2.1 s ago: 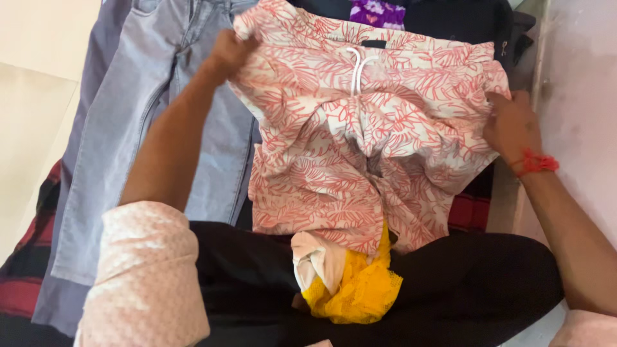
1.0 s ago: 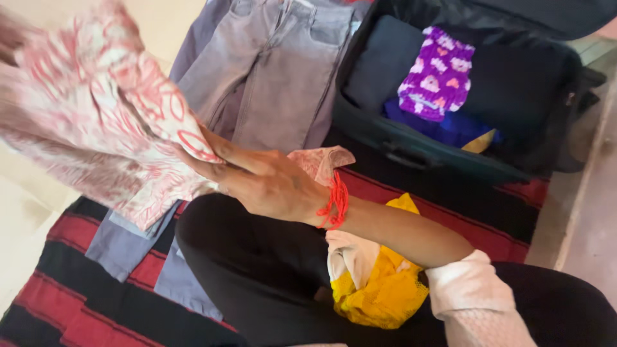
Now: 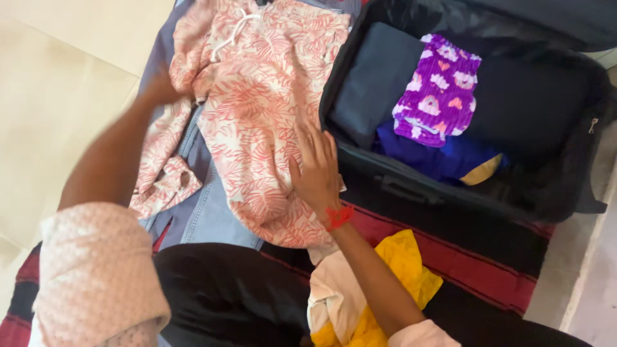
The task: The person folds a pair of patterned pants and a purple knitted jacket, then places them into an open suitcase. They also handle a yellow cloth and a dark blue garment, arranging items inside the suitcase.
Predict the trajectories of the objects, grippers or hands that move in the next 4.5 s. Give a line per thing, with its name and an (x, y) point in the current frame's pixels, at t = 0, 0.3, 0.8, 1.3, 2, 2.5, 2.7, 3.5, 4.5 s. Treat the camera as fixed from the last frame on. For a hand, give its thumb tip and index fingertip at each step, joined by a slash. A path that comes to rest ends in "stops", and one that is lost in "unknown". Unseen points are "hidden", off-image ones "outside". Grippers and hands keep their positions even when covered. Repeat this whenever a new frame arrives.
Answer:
pink leaf-patterned pants: (246, 111) (234, 118) (224, 129) (218, 154) (209, 155) (204, 152) (208, 153) (218, 161) (214, 154)
left hand: (199, 93)/(159, 49) (222, 168)/(195, 154) (239, 194)/(245, 187) (192, 246)/(219, 238) (190, 263)/(212, 251) (172, 295)/(188, 289) (157, 306)/(175, 301) (118, 225)/(127, 243) (98, 239)/(97, 257)
right hand: (293, 157)/(300, 124) (274, 198)/(285, 171) (265, 241)/(273, 229) (256, 236)/(245, 226) (255, 242)/(252, 239) (267, 233)/(268, 234) (273, 235)/(270, 225) (280, 228)/(295, 212) (279, 227)/(286, 224)

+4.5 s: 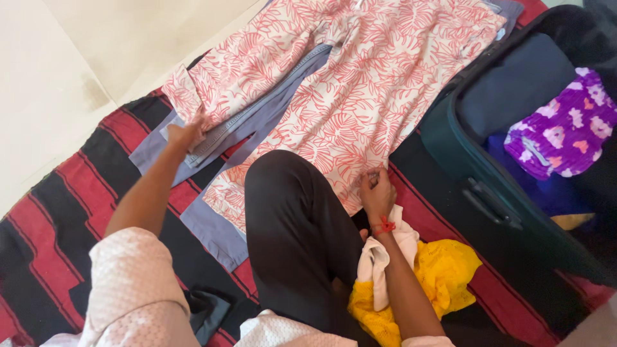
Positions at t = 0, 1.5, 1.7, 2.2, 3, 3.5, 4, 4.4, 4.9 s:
pink leaf-patterned pants: (333, 87) (317, 91) (322, 84) (315, 82) (310, 69) (305, 75) (305, 81) (307, 85) (305, 74)
left hand: (202, 117)/(192, 132) (168, 156)/(170, 161) (164, 132)/(153, 131) (156, 121)/(149, 125) (223, 141)/(206, 115) (217, 164)/(217, 159) (173, 142)/(158, 138) (154, 124)/(133, 131) (209, 111)/(183, 85)
right hand: (364, 174)/(370, 174) (366, 170)/(371, 171) (326, 143)/(330, 129) (281, 125)/(278, 109) (291, 118)/(286, 112) (291, 117)/(297, 90) (296, 117)/(293, 104) stops

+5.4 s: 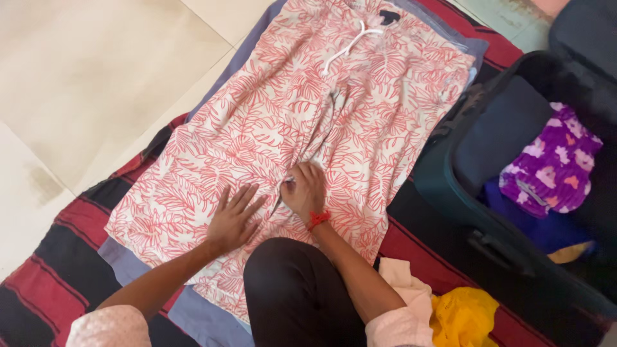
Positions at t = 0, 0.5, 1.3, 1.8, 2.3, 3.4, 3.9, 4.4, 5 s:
pink leaf-patterned pants: (294, 145) (298, 153) (294, 161) (294, 161) (294, 161) (282, 158) (286, 160) (291, 156) (288, 147)
cream cloth: (403, 280) (403, 280) (379, 290) (366, 268) (375, 262) (365, 263) (371, 265) (366, 264) (376, 263)
yellow cloth: (463, 318) (463, 318) (463, 318) (412, 342) (414, 335) (412, 336) (417, 323) stops
left hand: (259, 220)/(266, 193) (255, 214)/(261, 189) (253, 206)/(258, 180) (251, 206)/(256, 181) (250, 206)/(254, 182) (208, 229)/(201, 226) (196, 250)/(194, 247) (204, 262)/(195, 248) (206, 265)/(193, 252)
right hand: (285, 182)/(290, 175) (309, 204)/(308, 186) (375, 248)/(373, 248) (359, 271)/(355, 265) (342, 291)/(344, 288) (348, 276)/(361, 278) (350, 275)/(363, 279) (351, 264)/(364, 268) (314, 95)/(330, 100)

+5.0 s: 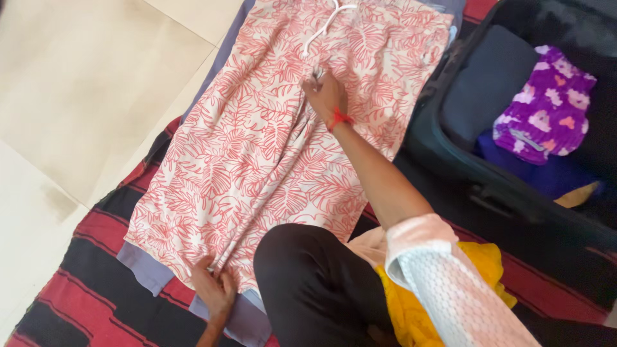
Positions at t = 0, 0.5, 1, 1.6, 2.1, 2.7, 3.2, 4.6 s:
pink leaf-patterned pants: (284, 140) (290, 142) (286, 140) (300, 142) (296, 141) (291, 125) stops
left hand: (224, 268)/(209, 257) (216, 270)/(207, 264) (216, 273)/(211, 265) (220, 280)/(214, 272) (229, 280)/(222, 265) (272, 280)/(263, 251) (274, 273)/(268, 250) (467, 133)/(455, 75)
right hand: (303, 85)/(320, 87) (331, 83)/(329, 82) (328, 124)/(343, 112) (322, 201)/(316, 198) (315, 213)/(309, 190) (318, 212)/(311, 192) (450, 164)/(457, 144) (529, 184)/(543, 180)

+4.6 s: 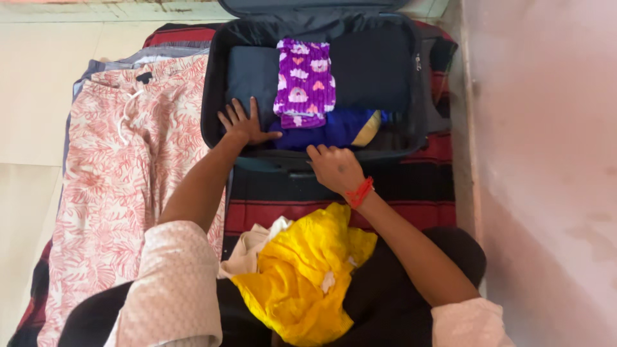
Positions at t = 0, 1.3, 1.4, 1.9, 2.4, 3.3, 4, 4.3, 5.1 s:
purple cloud-patterned knitted jacket: (305, 83) (297, 104) (297, 115) (313, 116) (326, 123) (290, 139) (303, 136) (303, 138) (316, 138)
left hand: (282, 136)/(250, 96) (282, 137)/(256, 99) (281, 138)/(255, 100) (275, 139)/(270, 128) (308, 167)/(269, 125) (297, 143)/(307, 123) (316, 161)/(307, 123) (297, 152)/(294, 120) (266, 135)/(267, 112)
right hand: (308, 162)/(315, 155) (312, 138)/(297, 118) (318, 149)/(307, 125) (335, 142)/(334, 128) (373, 121)/(355, 113) (284, 195)/(301, 139) (313, 160)/(321, 132) (334, 148)/(326, 136) (392, 137)/(402, 117)

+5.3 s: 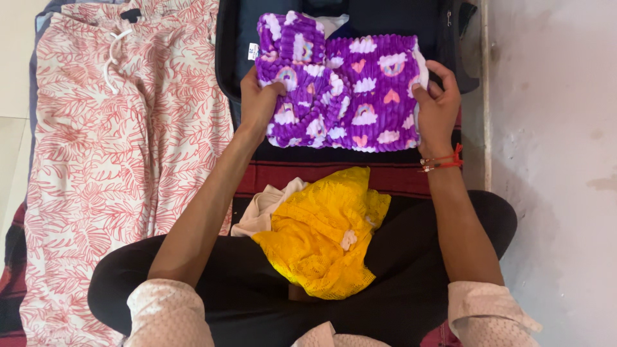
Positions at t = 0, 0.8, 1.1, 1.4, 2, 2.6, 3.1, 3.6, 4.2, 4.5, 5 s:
purple cloud-patterned knitted jacket: (337, 92) (328, 104) (331, 103) (332, 107) (324, 97) (323, 98) (338, 71) (326, 87) stops
left hand: (281, 90)/(280, 63) (292, 104)/(283, 82) (291, 104)/(283, 82) (291, 102)/(286, 72) (302, 112)/(279, 89) (282, 129)/(272, 104) (271, 57)/(253, 38) (320, 160)/(321, 151) (359, 202)/(364, 195) (354, 220)/(361, 212) (313, 247)/(319, 238)
right hand: (414, 88)/(425, 64) (387, 96)/(384, 93) (385, 101)/(383, 93) (392, 113)/(383, 97) (360, 96)/(354, 59) (375, 49)/(376, 40) (407, 59)/(413, 46) (292, 187)/(262, 109) (303, 226)/(263, 184) (290, 258)/(256, 226) (284, 261)/(241, 228)

